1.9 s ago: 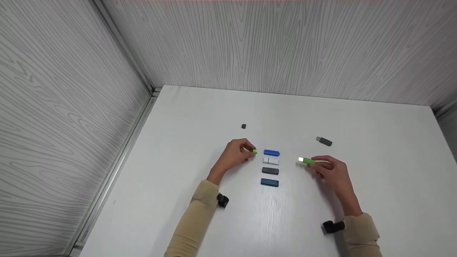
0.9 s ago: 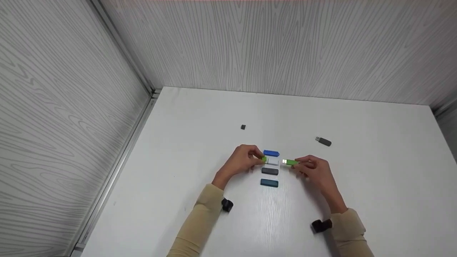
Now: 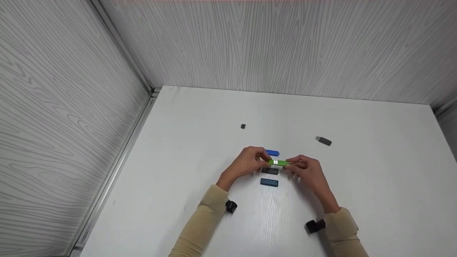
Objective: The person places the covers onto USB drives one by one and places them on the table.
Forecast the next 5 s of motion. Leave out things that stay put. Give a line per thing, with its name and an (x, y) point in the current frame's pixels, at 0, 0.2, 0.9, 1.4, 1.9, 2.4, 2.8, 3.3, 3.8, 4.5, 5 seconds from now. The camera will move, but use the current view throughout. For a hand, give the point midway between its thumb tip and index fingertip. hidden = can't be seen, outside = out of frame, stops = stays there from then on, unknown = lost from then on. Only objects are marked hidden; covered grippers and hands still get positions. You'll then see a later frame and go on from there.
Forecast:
green USB drive: (281, 163) (281, 163) (281, 163) (280, 162) (279, 160) (276, 151) (275, 148) (274, 144) stops
green USB cap: (271, 162) (271, 162) (273, 162) (274, 161) (273, 160) (269, 150) (268, 148) (267, 143) stops
left hand: (267, 159) (268, 159) (270, 159) (271, 159) (270, 157) (266, 146) (266, 144) (265, 140) (263, 140) (264, 140) (259, 137)
right hand: (283, 160) (282, 160) (282, 161) (282, 160) (280, 158) (276, 148) (276, 146) (276, 141) (275, 140) (275, 142) (281, 141)

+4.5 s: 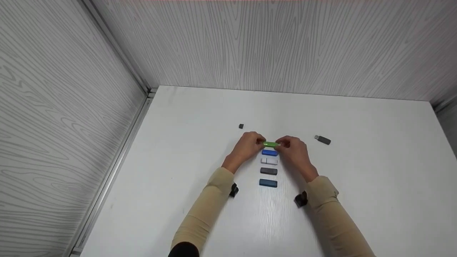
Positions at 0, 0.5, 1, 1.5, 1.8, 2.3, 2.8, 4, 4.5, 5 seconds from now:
dark gray USB drive: (323, 140) (323, 140) (323, 140) (323, 140) (323, 140) (323, 140) (323, 140) (322, 138) (317, 135) (307, 137)
left hand: (262, 139) (257, 137) (243, 129) (237, 125) (237, 123) (238, 122) (239, 123) (239, 122) (240, 124) (244, 126)
right hand: (273, 141) (279, 140) (287, 142) (296, 144) (299, 144) (319, 139) (326, 138) (323, 138) (318, 135) (308, 135)

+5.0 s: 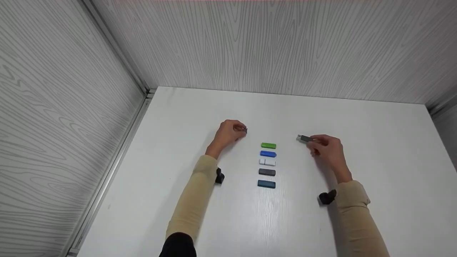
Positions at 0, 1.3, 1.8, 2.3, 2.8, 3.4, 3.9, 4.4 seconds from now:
dark gray USB drive: (305, 138) (282, 138) (278, 137) (275, 137) (273, 138) stops
dark gray USB cap: (246, 130) (259, 134) (262, 135) stops
left hand: (243, 128) (256, 131) (259, 132) stops
right hand: (306, 137) (284, 135) (279, 134) (278, 134) (275, 134) stops

